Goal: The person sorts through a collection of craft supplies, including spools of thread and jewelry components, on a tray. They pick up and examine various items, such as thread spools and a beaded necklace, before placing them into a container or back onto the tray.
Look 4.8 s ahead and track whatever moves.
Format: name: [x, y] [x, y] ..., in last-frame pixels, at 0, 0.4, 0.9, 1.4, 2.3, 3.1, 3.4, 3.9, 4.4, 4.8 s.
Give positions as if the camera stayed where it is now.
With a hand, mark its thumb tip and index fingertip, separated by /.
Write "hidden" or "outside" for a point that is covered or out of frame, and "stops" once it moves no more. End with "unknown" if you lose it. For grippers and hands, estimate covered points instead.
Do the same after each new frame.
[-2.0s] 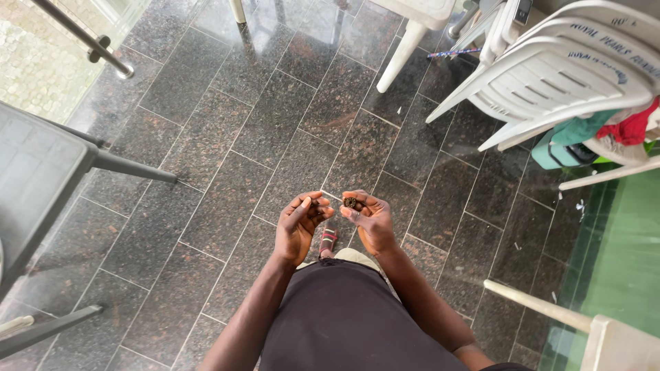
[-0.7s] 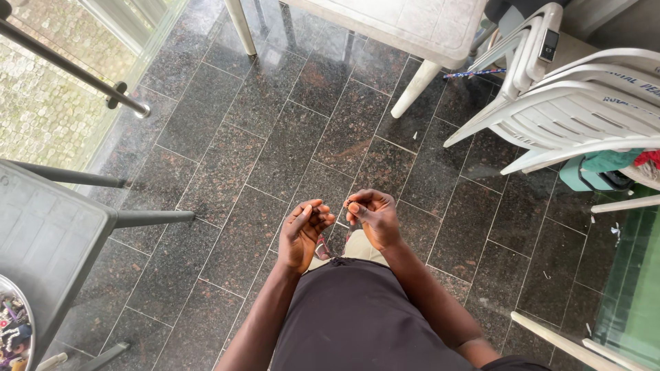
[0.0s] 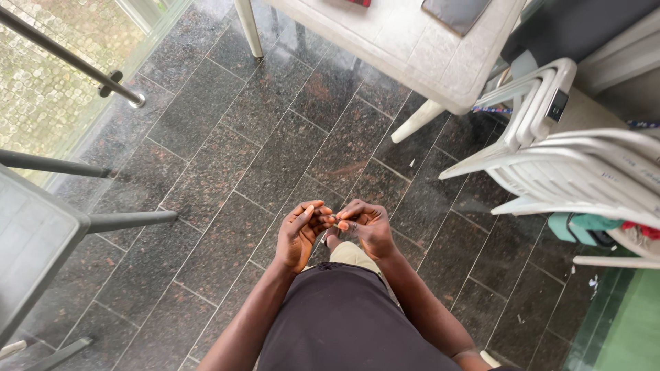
small metal bobbin: [336, 217] [370, 174] [357, 136] [338, 101] hidden hidden hidden hidden hidden hidden
small metal bobbin: hidden hidden [351, 138] [321, 104] [357, 43] [331, 11] [300, 12] [285, 4] [283, 14] [292, 25]
left hand: [308, 209]/[321, 204] [339, 164]/[349, 159] [336, 134]/[339, 130] [314, 101]/[321, 100] [357, 43]/[355, 43] [327, 11]/[326, 9] [297, 12]/[295, 11] [282, 7]/[282, 5] [281, 15]/[281, 16] [290, 25]/[288, 25]
right hand: [342, 225]/[345, 218] [369, 182]/[370, 166] [360, 144]/[359, 133] [343, 103]/[342, 99] [365, 40]/[364, 38] [356, 5]/[354, 5] outside [336, 1]/outside [310, 17]/[305, 14] [305, 26]/[299, 23]

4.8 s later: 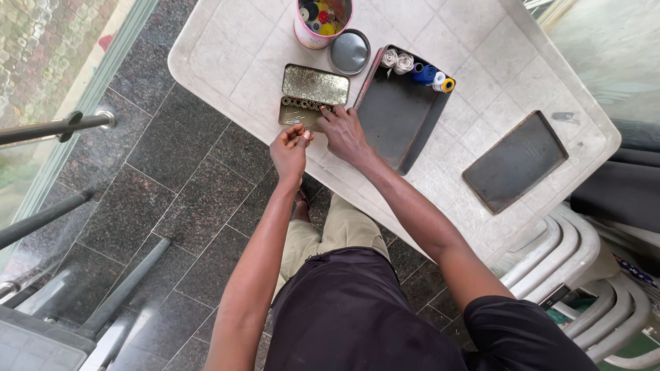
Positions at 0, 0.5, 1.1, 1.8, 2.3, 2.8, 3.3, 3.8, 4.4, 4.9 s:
small metal bobbin: [313, 145] [323, 124] [326, 124] hidden hidden hidden hidden hidden hidden hidden
left hand: [308, 133]/[302, 126] [321, 122]/[318, 121] [322, 122]/[320, 124] [320, 129]/[320, 129] [319, 129]/[318, 130] [314, 128]/[317, 126] [302, 115]/[301, 108] [311, 199]/[319, 190] [343, 281]/[375, 265] [409, 305]/[437, 281]
right hand: [333, 134]/[321, 128] [330, 137]/[329, 128] [334, 142]/[331, 141] [333, 149]/[333, 137] [328, 151]/[326, 135] [321, 153]/[320, 132] [315, 165]/[312, 143] [359, 221]/[353, 199] [423, 263]/[422, 243] [491, 284]/[485, 258]

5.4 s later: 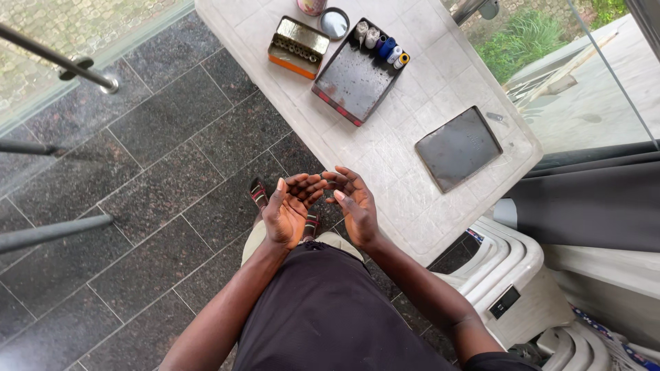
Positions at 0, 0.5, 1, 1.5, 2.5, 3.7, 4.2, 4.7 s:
left hand: [278, 181]/[306, 175] [263, 207]/[289, 196] [214, 209]/[242, 199] [199, 233]/[227, 227] [260, 307]/[256, 315] outside outside outside
right hand: [338, 194]/[337, 168] [339, 197]/[337, 172] [296, 218]/[295, 189] [282, 246]/[286, 219] [330, 310]/[324, 288] outside outside outside

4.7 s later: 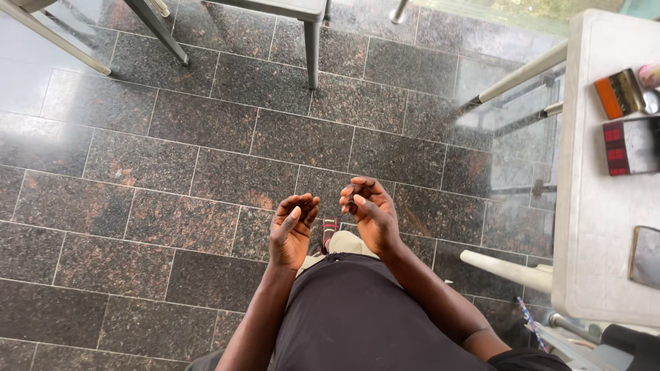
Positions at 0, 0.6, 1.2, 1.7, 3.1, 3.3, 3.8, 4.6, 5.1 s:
left hand: [297, 210]/[297, 198] [263, 174]/[269, 163] [167, 158]/[176, 147] [135, 123]/[151, 114] [94, 39]/[111, 33] [84, 29]/[101, 24] outside outside outside
right hand: [360, 198]/[355, 182] [317, 167]/[314, 154] [232, 137]/[231, 125] [201, 107]/[200, 96] [154, 21]/[156, 11] [148, 14]/[150, 5] outside outside outside

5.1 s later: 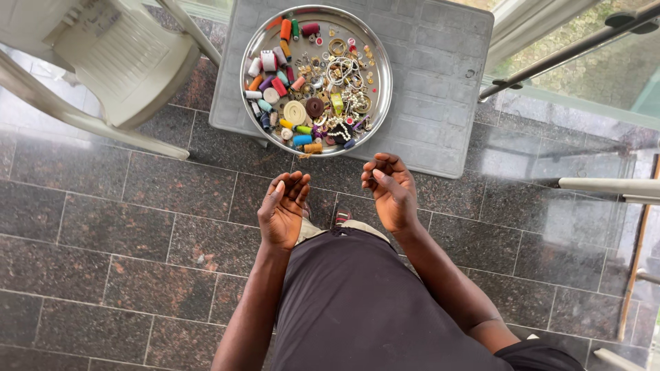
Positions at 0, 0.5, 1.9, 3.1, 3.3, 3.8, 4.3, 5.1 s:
left hand: [279, 186]/[287, 175] [257, 133]/[270, 124] [293, 74]/[297, 71] [283, 117]/[283, 113] [282, 118]/[283, 113] [282, 118]/[282, 113] [284, 117]/[284, 113] [310, 112]/[311, 111]
right hand: [379, 174]/[378, 157] [373, 124]/[378, 110] [362, 111]/[362, 101] [341, 74]/[339, 64] [336, 68]/[335, 51] [336, 77]/[330, 66] [329, 77]/[332, 68] [355, 68]/[355, 59]

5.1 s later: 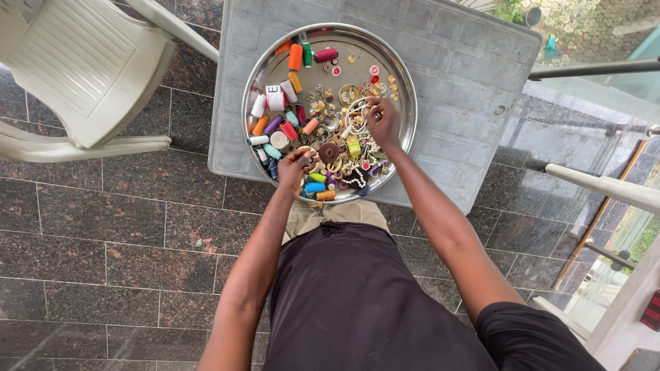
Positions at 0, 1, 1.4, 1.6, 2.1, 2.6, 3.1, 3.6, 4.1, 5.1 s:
red button with white rim: [374, 70] [360, 80] [351, 80] [340, 80] [329, 87] [319, 122] [313, 176] [305, 202] [345, 232] [315, 283]
red button with white rim: [336, 71] [336, 71] [336, 71] [336, 71] [331, 82] [320, 121] [312, 182] [332, 232] [384, 279] [351, 324]
small red button: [375, 79] hidden hidden hidden hidden hidden hidden [303, 211] [341, 238] [312, 285]
left hand: [309, 155]/[309, 149] [301, 168]/[297, 159] [297, 172]/[293, 164] [291, 176]/[288, 167] [288, 176]/[286, 167] [287, 173]/[288, 166] [304, 171]/[310, 166] [299, 201]/[306, 196] [337, 236]/[345, 225] [312, 294]/[316, 276]
right hand: [367, 110]/[368, 99] [359, 82]/[364, 73] [352, 82]/[350, 78] [338, 83]/[337, 74] [331, 88]/[327, 85] [314, 128]/[314, 115] [311, 185]/[313, 172] [326, 217]/[328, 206] [375, 256]/[371, 241] [351, 291]/[352, 277]

